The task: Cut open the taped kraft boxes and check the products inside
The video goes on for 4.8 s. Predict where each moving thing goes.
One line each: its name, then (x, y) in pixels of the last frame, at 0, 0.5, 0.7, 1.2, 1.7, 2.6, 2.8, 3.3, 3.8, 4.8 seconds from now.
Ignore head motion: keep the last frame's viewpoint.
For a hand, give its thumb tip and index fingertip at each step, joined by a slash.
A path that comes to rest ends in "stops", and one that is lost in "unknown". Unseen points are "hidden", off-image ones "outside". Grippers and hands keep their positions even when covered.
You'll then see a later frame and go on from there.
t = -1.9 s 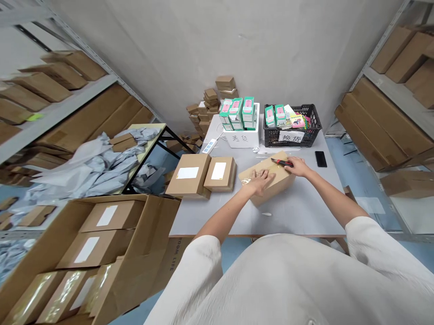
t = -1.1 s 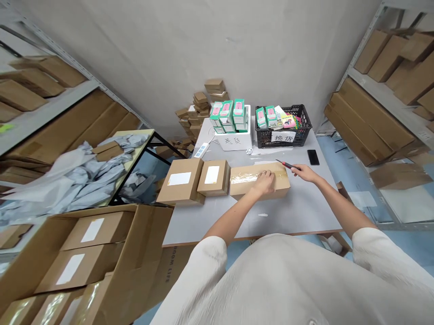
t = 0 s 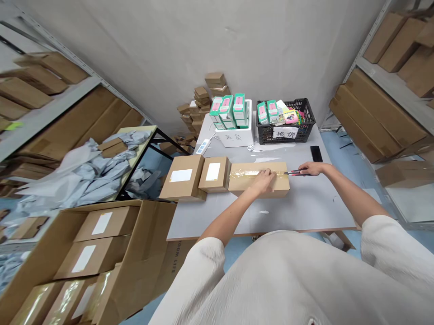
red and black utility knife: (297, 172) (302, 180) (302, 176) (300, 173) (299, 179) (301, 177) (299, 175) (306, 168) (305, 179) hidden
left hand: (272, 191)/(276, 176) (271, 191)/(276, 175) (273, 190)/(276, 174) (273, 176)/(275, 163) (273, 174)/(275, 163) (273, 173)/(274, 167) (272, 173)/(273, 167) (273, 174)/(273, 167) (271, 177)/(272, 167) (264, 177)/(265, 168)
right hand: (298, 176)/(300, 176) (299, 181)/(302, 182) (300, 178)/(306, 180) (301, 175)/(300, 176) (301, 184)/(294, 177) (302, 180)/(297, 174) (301, 179)/(297, 173) (307, 173)/(305, 165) (306, 185)/(306, 181) (296, 173)/(296, 169)

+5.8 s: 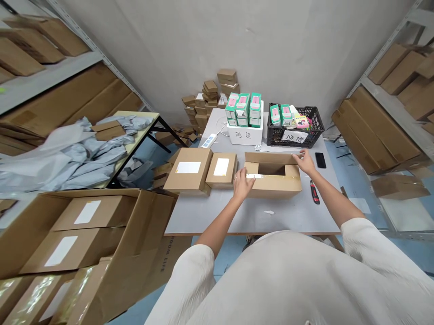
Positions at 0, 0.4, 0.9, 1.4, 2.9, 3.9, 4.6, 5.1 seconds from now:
left hand: (253, 178)/(248, 168) (255, 179)/(257, 176) (254, 178)/(257, 175) (258, 189)/(256, 193) (256, 201)/(250, 176) (244, 194)/(252, 166) (249, 196)/(255, 168) (248, 199)/(254, 168)
right hand: (293, 154)/(299, 152) (291, 151)/(298, 150) (287, 159)/(285, 157) unknown

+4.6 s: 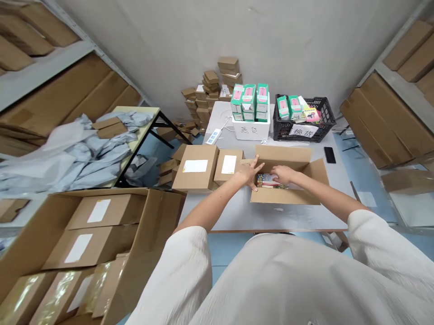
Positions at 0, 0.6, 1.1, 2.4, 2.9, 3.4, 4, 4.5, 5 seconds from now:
book with American flag cover: (269, 181) (271, 185) (272, 187) (303, 160) (289, 156) (294, 153) (284, 159) (295, 153) (286, 154)
left hand: (258, 193)/(264, 163) (258, 196)/(262, 164) (257, 197)/(262, 164) (275, 172)/(273, 157) (279, 159)/(276, 156) (277, 153)/(270, 148) (276, 152)/(275, 153) (276, 150)/(269, 143) (282, 153)/(276, 152)

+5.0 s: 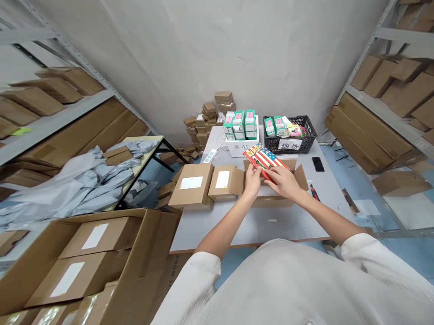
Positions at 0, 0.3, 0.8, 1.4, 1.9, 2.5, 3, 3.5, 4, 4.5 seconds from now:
book with American flag cover: (266, 162) (265, 168) (282, 154) (305, 134) (294, 127) stops
left hand: (263, 163)/(260, 163) (254, 161)/(255, 162) (272, 157)/(273, 153) (292, 154)/(291, 150) (294, 146)/(295, 144) (290, 148)/(291, 146) (278, 160)/(280, 156) (246, 176)/(247, 169) (247, 186)/(247, 178) (253, 195)/(249, 178)
right hand: (267, 179)/(263, 172) (278, 171)/(278, 160) (295, 167)/(293, 163) (309, 146)/(310, 147) (297, 136)/(297, 135) (296, 140)/(297, 138) (295, 151)/(295, 149) (299, 172)/(298, 170) (297, 180)/(298, 178) (295, 180)/(296, 176)

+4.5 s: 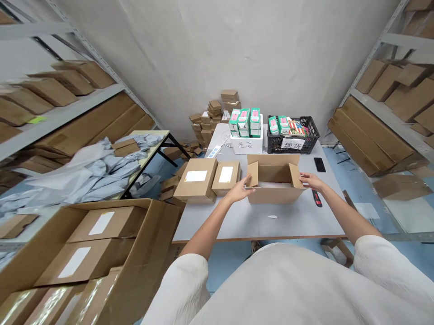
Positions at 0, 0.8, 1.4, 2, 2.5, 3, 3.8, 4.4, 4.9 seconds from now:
long kraft box: (274, 179) (250, 151) (181, 149) (171, 173) (199, 158) stops
small kraft box with white label: (226, 176) (226, 176) (226, 176) (226, 176) (226, 176) (226, 176) (233, 179) (255, 181) (257, 180)
left hand: (256, 190)/(252, 173) (221, 173)/(200, 153) (131, 185)/(105, 170) (127, 197)/(98, 185) (164, 188)/(156, 174) (205, 179)/(207, 168) (241, 195)/(243, 183) (260, 200)/(263, 186) (257, 198)/(261, 189)
right hand: (297, 178)/(297, 174) (278, 155)/(276, 147) unknown

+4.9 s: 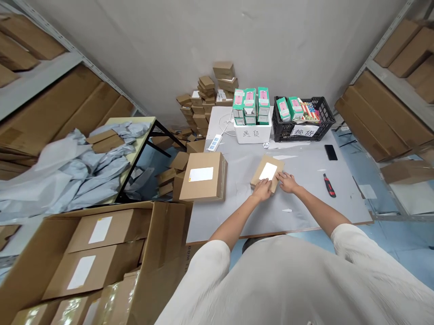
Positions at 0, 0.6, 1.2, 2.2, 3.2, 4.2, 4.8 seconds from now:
small kraft box with white label: (267, 172) (266, 174) (281, 176) (283, 167) (284, 173) (283, 176) (286, 166)
left hand: (269, 191)/(272, 182) (267, 191)/(266, 185) (270, 183)/(272, 176) (271, 169)/(265, 159) (271, 178)/(262, 164) (270, 176)/(261, 166) (271, 168)/(267, 157)
right hand: (281, 185)/(275, 176) (280, 172)/(276, 165) (295, 175)/(295, 173) (294, 162)/(296, 155) (296, 173)/(297, 160) (296, 171)/(296, 165) (299, 161)/(302, 154)

